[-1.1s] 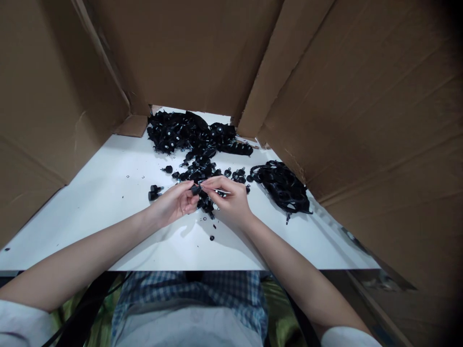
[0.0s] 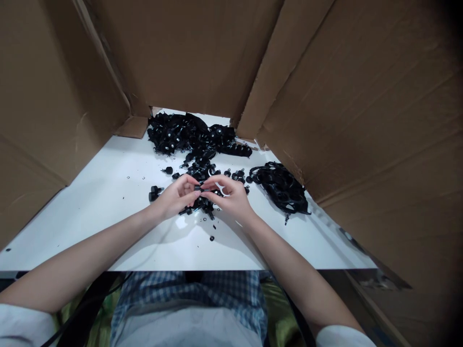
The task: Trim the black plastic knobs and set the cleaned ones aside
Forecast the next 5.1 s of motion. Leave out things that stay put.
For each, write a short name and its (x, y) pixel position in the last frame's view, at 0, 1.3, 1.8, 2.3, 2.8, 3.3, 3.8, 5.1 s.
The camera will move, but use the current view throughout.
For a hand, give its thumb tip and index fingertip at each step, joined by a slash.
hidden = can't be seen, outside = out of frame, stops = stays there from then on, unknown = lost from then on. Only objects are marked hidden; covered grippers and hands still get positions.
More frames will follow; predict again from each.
black plastic knob with metal stud: (198, 188) (197, 181) (200, 187) (200, 184) (190, 175) (191, 176) (198, 187) (187, 174)
white dental floss pick: (218, 186) (226, 179) (214, 185) (213, 180) (248, 169) (242, 169) (208, 179) (242, 166)
left hand: (202, 192)/(198, 187) (199, 187)/(194, 177) (202, 195)/(198, 185) (201, 189)/(196, 182) (192, 181)/(186, 175) (190, 176)/(186, 177) (197, 183)/(199, 187) (183, 173)/(190, 171)
right hand: (203, 192)/(204, 186) (218, 180)/(214, 176) (203, 189)/(198, 182) (205, 184)/(204, 190) (240, 163)/(237, 170) (234, 165)/(231, 169) (205, 189)/(197, 186) (234, 167)/(226, 169)

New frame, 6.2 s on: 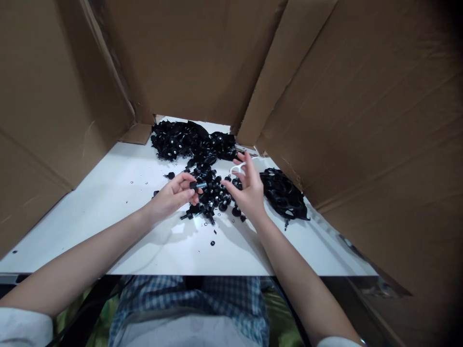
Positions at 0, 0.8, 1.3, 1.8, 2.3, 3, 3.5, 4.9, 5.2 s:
black plastic knob with metal stud: (197, 185) (202, 194) (200, 195) (199, 194) (198, 195) (198, 192) (203, 192) stops
white dental floss pick: (239, 168) (226, 192) (221, 200) (218, 206) (217, 209) (219, 208) (220, 207) (226, 201) (224, 202)
left hand: (195, 190)/(194, 182) (200, 192)/(196, 195) (200, 191)/(197, 195) (199, 190)/(195, 195) (199, 191)/(194, 195) (198, 191)/(200, 193) (200, 193)/(201, 194) (201, 198)/(199, 196) (199, 200)/(202, 199)
right hand: (227, 179)/(245, 151) (212, 194)/(210, 192) (211, 196)/(204, 199) (211, 201)/(200, 205) (209, 204)/(197, 203) (209, 207)/(199, 202) (212, 188)/(206, 190) (207, 193)/(203, 197) (208, 196)/(206, 202)

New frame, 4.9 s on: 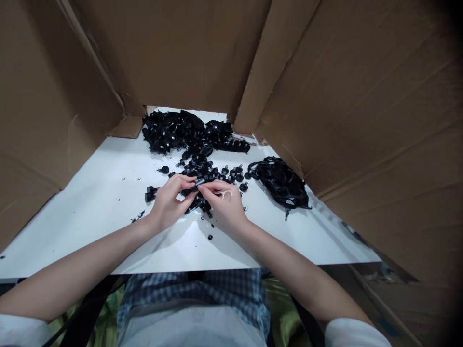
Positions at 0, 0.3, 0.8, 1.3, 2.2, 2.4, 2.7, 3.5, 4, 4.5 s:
black plastic knob with metal stud: (198, 183) (201, 185) (198, 184) (196, 188) (188, 193) (189, 191) (191, 189) (188, 185) (190, 183) (137, 157)
white dental floss pick: (221, 194) (220, 195) (228, 189) (219, 198) (215, 204) (220, 197) (224, 191) (222, 200) (220, 192) (226, 186)
left hand: (195, 192)/(193, 190) (194, 194)/(197, 192) (199, 191)/(192, 182) (199, 195)/(196, 190) (197, 196)/(195, 193) (201, 191)/(196, 190) (202, 199)/(200, 188) (194, 193)/(188, 187) (188, 189)/(191, 185) (149, 164)/(144, 154)
right hand: (201, 186)/(197, 191) (203, 190)/(201, 196) (209, 180)/(206, 171) (199, 189)/(192, 189) (198, 191)/(189, 191) (199, 188)/(195, 191) (203, 184)/(198, 186) (199, 190)/(196, 192) (200, 184)/(200, 179) (209, 176)/(205, 181)

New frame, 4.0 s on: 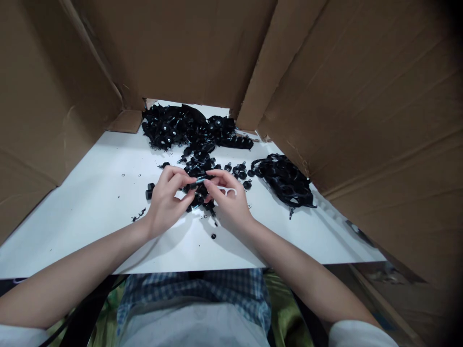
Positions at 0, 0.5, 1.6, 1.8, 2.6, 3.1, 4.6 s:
black plastic knob with metal stud: (198, 181) (139, 153) (78, 152) stops
black plastic knob with metal stud: hidden hidden hidden (186, 140) (209, 103) (209, 95) (219, 103)
white dental floss pick: (225, 190) (231, 184) (234, 117) (217, 145) (290, 88) (348, 39) (287, 79)
left hand: (192, 187)/(195, 182) (150, 160)/(144, 149) (166, 176)/(158, 175) (186, 145)/(179, 136) (208, 121)/(217, 93) (209, 115)/(219, 78) (208, 114)/(226, 105)
right hand: (205, 182)/(204, 176) (214, 174)/(209, 178) (208, 110)/(205, 108) (189, 148)/(185, 140) (238, 92)/(247, 58) (263, 77)/(292, 33) (244, 93)/(260, 91)

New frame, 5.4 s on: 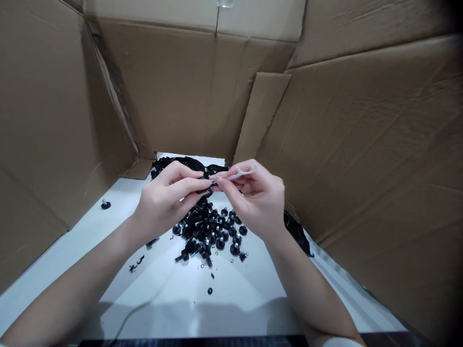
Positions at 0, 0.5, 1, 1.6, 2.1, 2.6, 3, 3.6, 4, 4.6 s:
black plastic knob with metal stud: (206, 185) (205, 187) (198, 177) (200, 180) (201, 180) (204, 182) (204, 188) (179, 162) (196, 177) (200, 180)
white dental floss pick: (237, 174) (244, 168) (245, 185) (239, 191) (236, 198) (245, 188) (245, 188) (283, 158) (248, 183) (238, 187)
left hand: (202, 187)/(211, 186) (208, 193)/(208, 183) (206, 186)/(194, 173) (206, 188)/(197, 180) (205, 185)/(198, 179) (206, 187)/(203, 182) (206, 194)/(209, 181) (185, 170)/(177, 156) (202, 185)/(195, 170) (208, 194)/(196, 178)
right hand: (218, 181)/(225, 183) (222, 173)/(231, 175) (216, 181)/(225, 185) (213, 184)/(217, 187) (214, 187)/(214, 189) (225, 176)/(226, 177) (212, 182)/(216, 184) (259, 147)/(260, 151) (224, 176)/(213, 168) (215, 183)/(216, 188)

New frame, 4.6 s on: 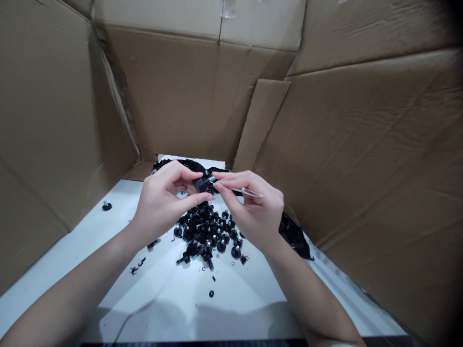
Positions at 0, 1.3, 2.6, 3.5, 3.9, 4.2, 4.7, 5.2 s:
black plastic knob with metal stud: (204, 183) (206, 198) (193, 169) (206, 185) (199, 177) (161, 164) (190, 171) (203, 163)
white dental floss pick: (242, 191) (244, 189) (287, 164) (233, 190) (282, 168) (323, 160) (259, 168) (303, 162)
left hand: (212, 196)/(201, 181) (209, 207)/(213, 197) (201, 177)/(191, 167) (210, 191)/(205, 183) (199, 184)/(198, 178) (164, 173)/(159, 162) (191, 180)/(190, 165) (205, 174)/(203, 157)
right hand: (219, 187)/(221, 191) (213, 196)/(216, 192) (261, 154)/(264, 151) (206, 182)/(209, 193) (263, 155)/(259, 162) (308, 143)/(301, 149) (238, 164)/(240, 154) (286, 148)/(290, 142)

